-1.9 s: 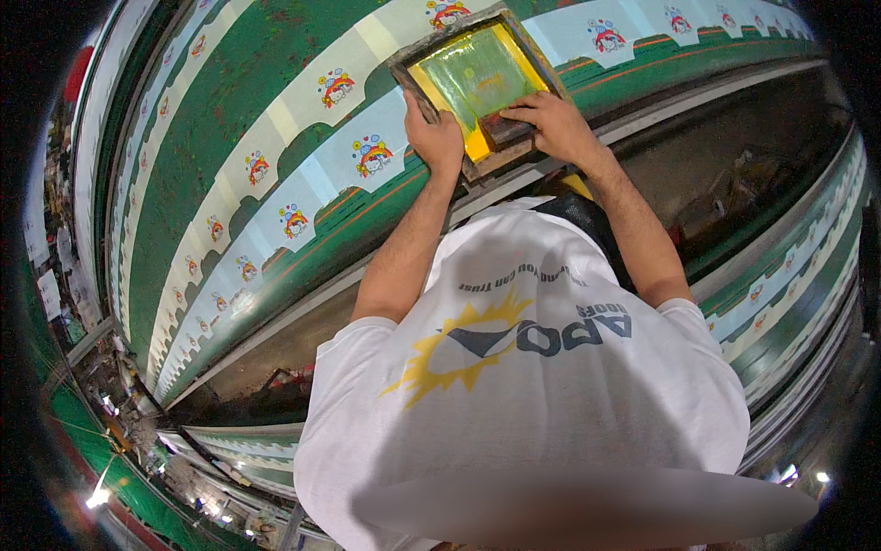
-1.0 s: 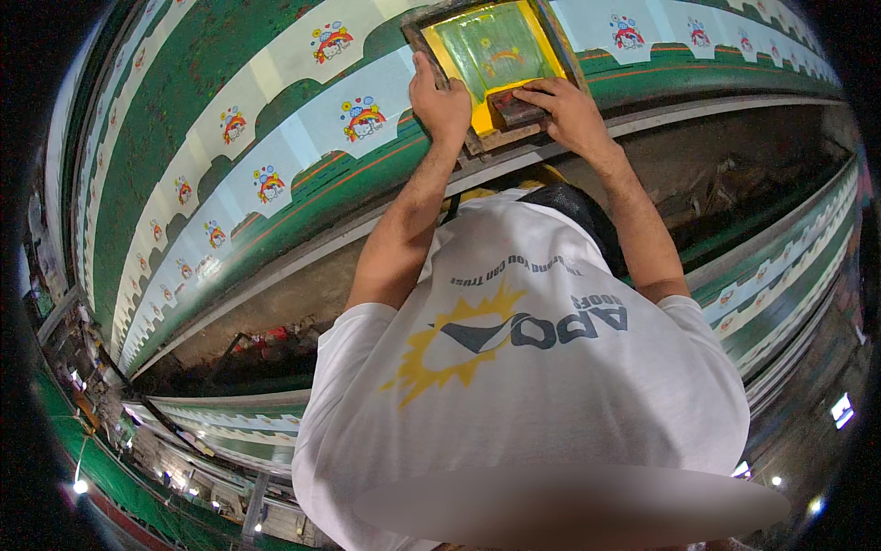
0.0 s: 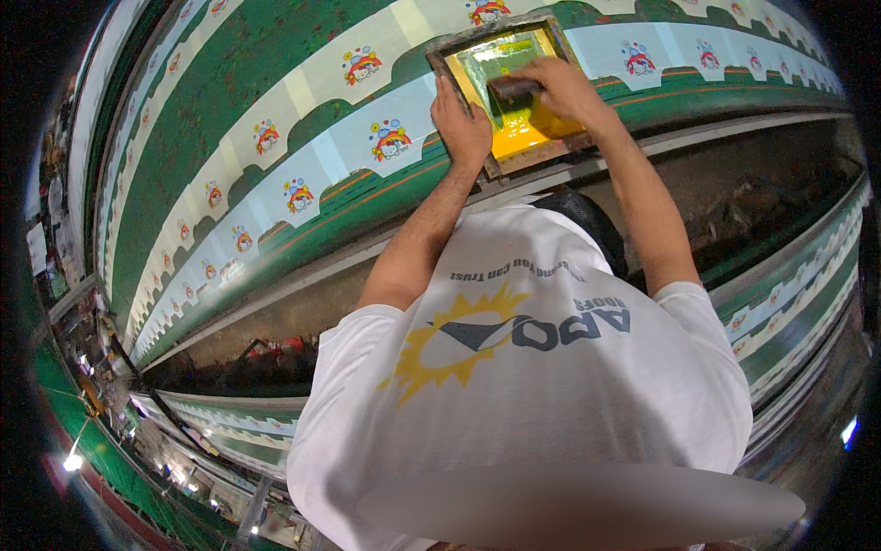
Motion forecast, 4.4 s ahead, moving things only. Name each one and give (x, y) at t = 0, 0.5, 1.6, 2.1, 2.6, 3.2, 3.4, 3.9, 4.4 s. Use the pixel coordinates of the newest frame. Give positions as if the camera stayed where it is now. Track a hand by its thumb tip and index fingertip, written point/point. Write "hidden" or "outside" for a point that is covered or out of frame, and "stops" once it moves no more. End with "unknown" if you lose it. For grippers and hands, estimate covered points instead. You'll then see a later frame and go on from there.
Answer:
wooden screen printing frame with yellow ink: (515, 91) (510, 92) (510, 88) (617, 61) (626, 61) (624, 63) stops
dark wooden squeegee: (515, 91) (523, 124) (520, 126) (636, 100) (639, 98) (638, 93) (621, 52) (609, 25) (640, 104)
left hand: (473, 107)/(441, 79) (461, 108)/(430, 84) (459, 106)/(424, 87) (579, 74)/(548, 46) (587, 70)/(557, 45) stops
right hand: (540, 91)/(514, 74) (550, 135)/(522, 114) (542, 141)/(522, 115) (653, 109)/(633, 86) (655, 108)/(639, 85) (658, 102)/(636, 79) (640, 62)/(618, 40) (624, 33)/(603, 18) (661, 114)/(638, 93)

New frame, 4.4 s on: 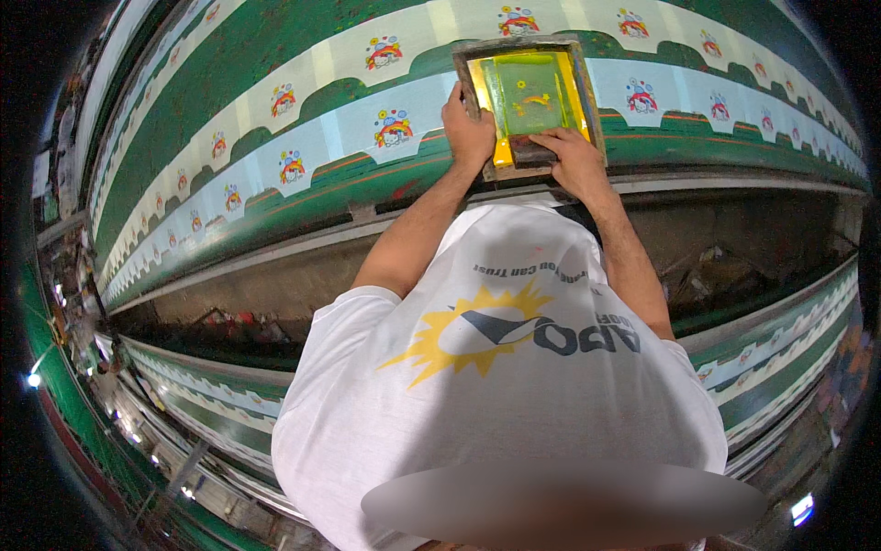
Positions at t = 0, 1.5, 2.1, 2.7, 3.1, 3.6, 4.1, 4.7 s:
wooden screen printing frame with yellow ink: (527, 107) (631, 99) (620, 100) (629, 103) (630, 102) (633, 102) (679, 103) (706, 108)
dark wooden squeegee: (534, 149) (635, 143) (627, 120) (621, 64) (637, 135) (639, 143) (684, 142) (713, 143)
left hand: (484, 110)/(456, 84) (586, 102)/(562, 69) (582, 104)/(558, 70) (590, 104)/(566, 70) (595, 103)/(569, 72) (595, 103)/(570, 71) (645, 107)/(626, 69) (671, 109)/(654, 74)
right hand: (559, 160)/(534, 136) (652, 155)/(637, 129) (641, 135)/(630, 110) (633, 74)/(616, 57) (657, 147)/(637, 124) (657, 158)/(641, 131) (696, 158)/(686, 133) (724, 158)/(715, 135)

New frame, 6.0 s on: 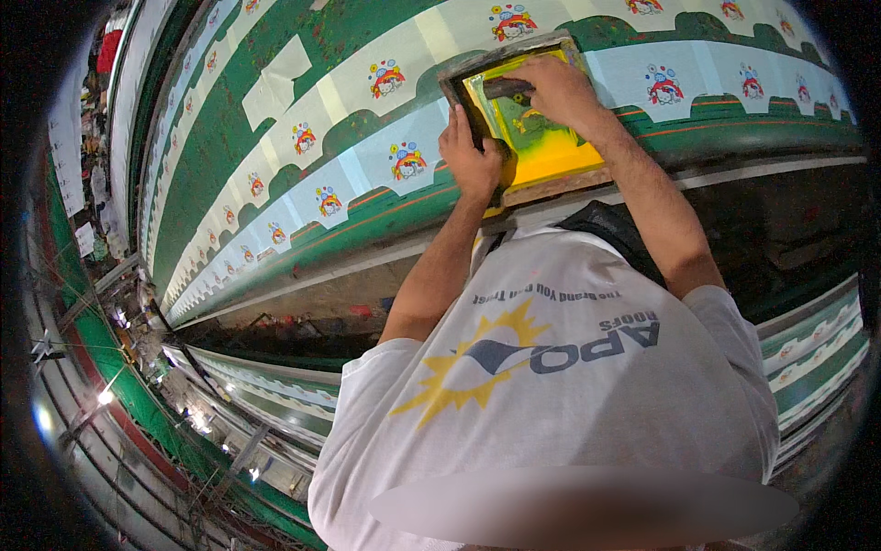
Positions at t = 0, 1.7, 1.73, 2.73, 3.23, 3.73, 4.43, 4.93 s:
wooden screen printing frame with yellow ink: (530, 118) (610, 96) (619, 94) (645, 86) (648, 92) (652, 93) (654, 89) (721, 80)
dark wooden squeegee: (509, 87) (626, 140) (633, 139) (657, 126) (636, 68) (648, 78) (668, 132) (729, 122)
left hand: (485, 142)/(456, 106) (569, 116)/(530, 79) (583, 113)/(545, 75) (597, 107)/(566, 70) (604, 109)/(577, 67) (609, 109)/(581, 66) (612, 105)/(583, 64) (686, 93)/(671, 51)
right hand: (532, 93)/(508, 72) (646, 156)/(624, 129) (658, 155)/(637, 128) (677, 145)/(659, 118) (656, 79)/(636, 57) (667, 86)/(643, 66) (692, 146)/(666, 117) (748, 141)/(731, 113)

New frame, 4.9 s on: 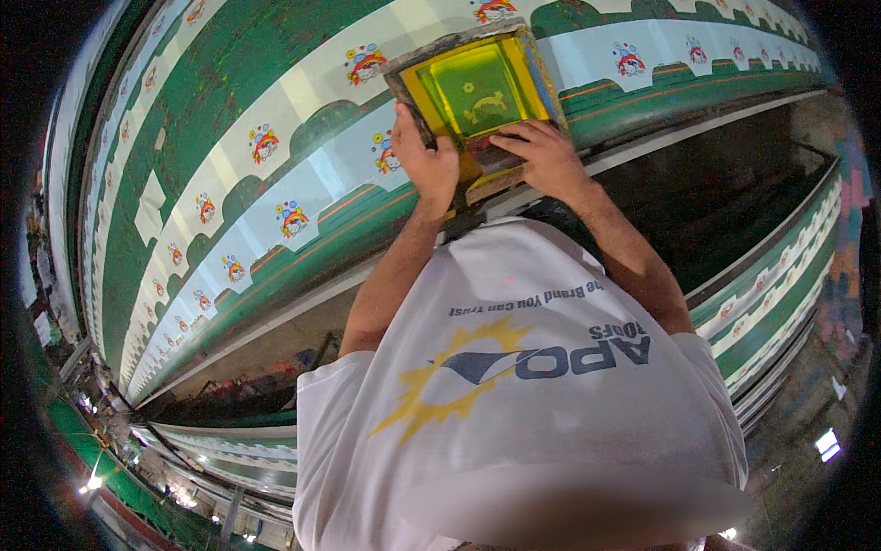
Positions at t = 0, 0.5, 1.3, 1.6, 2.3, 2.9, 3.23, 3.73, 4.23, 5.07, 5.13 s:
wooden screen printing frame with yellow ink: (476, 105) (512, 95) (503, 97) (509, 99) (514, 94) (516, 93) (562, 77) (615, 65) (617, 65) (608, 72) (607, 70)
dark wooden squeegee: (494, 149) (526, 136) (511, 108) (494, 70) (534, 135) (533, 134) (581, 118) (632, 98) (638, 106) (602, 44) (604, 50)
left hand: (438, 137)/(400, 106) (465, 125)/(429, 92) (463, 123)/(429, 95) (460, 117)/(429, 93) (469, 110)/(438, 89) (467, 112)/(429, 87) (518, 90)/(482, 63) (578, 69)/(546, 42) (576, 74)/(544, 47) (571, 81)/(544, 48) (573, 81)/(545, 49)
right hand: (529, 159)/(494, 138) (553, 148)/(526, 128) (535, 117)/(508, 96) (514, 72)/(490, 59) (559, 144)/(531, 121) (562, 140)/(530, 121) (603, 128)/(577, 105) (653, 114)/(633, 91) (657, 117)/(635, 94) (620, 47)/(597, 34) (626, 57)/(602, 42)

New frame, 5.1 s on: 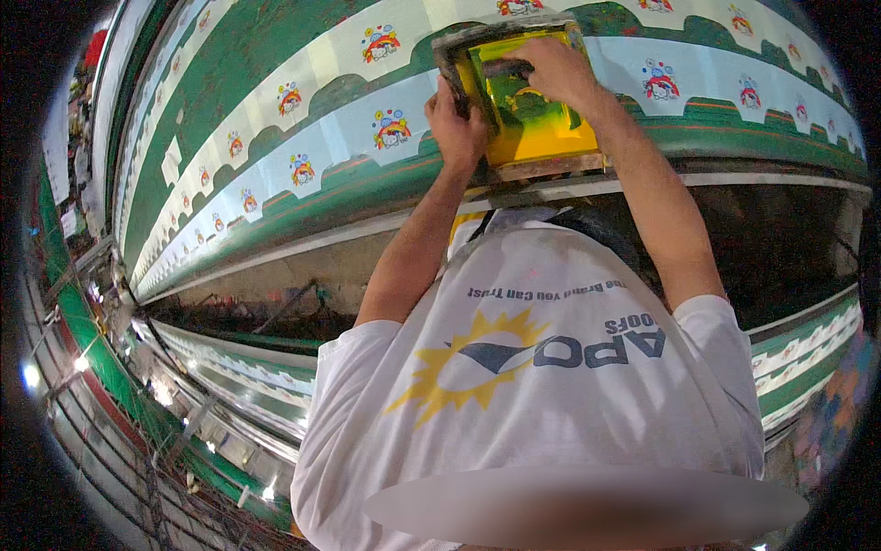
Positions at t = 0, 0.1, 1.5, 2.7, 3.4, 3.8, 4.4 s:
wooden screen printing frame with yellow ink: (522, 99) (521, 97) (645, 78) (635, 83) (648, 80) (654, 76) (734, 85)
dark wooden squeegee: (508, 67) (510, 75) (657, 120) (629, 34) (656, 122) (660, 124) (741, 127)
left hand: (471, 109)/(438, 76) (472, 109)/(440, 76) (602, 84)/(572, 45) (592, 82)/(560, 44) (598, 81)/(571, 46) (603, 80)/(576, 42) (696, 84)/(681, 46)
right hand: (533, 71)/(507, 56) (539, 83)/(511, 65) (676, 142)/(656, 108) (651, 46)/(627, 26) (674, 142)/(656, 111) (679, 141)/(661, 112) (751, 145)/(742, 117)

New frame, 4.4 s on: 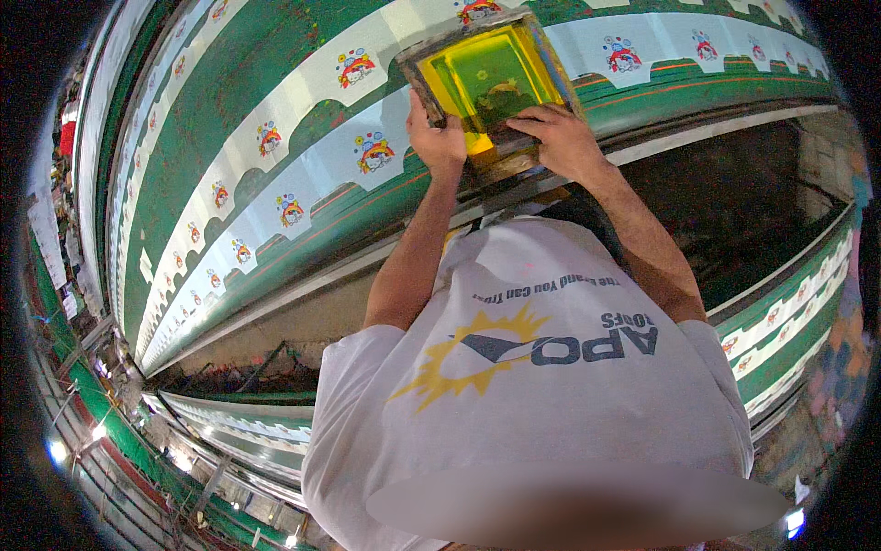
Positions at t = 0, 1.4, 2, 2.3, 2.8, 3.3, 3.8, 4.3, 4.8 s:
wooden screen printing frame with yellow ink: (490, 91) (499, 98) (497, 96) (495, 93) (590, 59) (606, 56) (596, 64) (605, 66) (606, 62)
dark wooden squeegee: (512, 134) (479, 55) (516, 132) (513, 135) (611, 102) (625, 97) (614, 83) (588, 22) (624, 86)
left hand: (449, 117)/(409, 91) (456, 115)/(418, 91) (458, 119)/(421, 93) (457, 115)/(416, 89) (550, 78)/(515, 47) (558, 74)/(529, 43) (557, 77)/(525, 44) (566, 73)/(533, 43) (572, 73)/(536, 45)
right hand: (538, 146)/(509, 123) (492, 61)/(476, 45) (549, 140)/(513, 118) (544, 144)/(511, 124) (621, 126)/(608, 90) (647, 107)/(623, 87) (636, 96)/(613, 74) (604, 31)/(585, 15) (643, 97)/(619, 75)

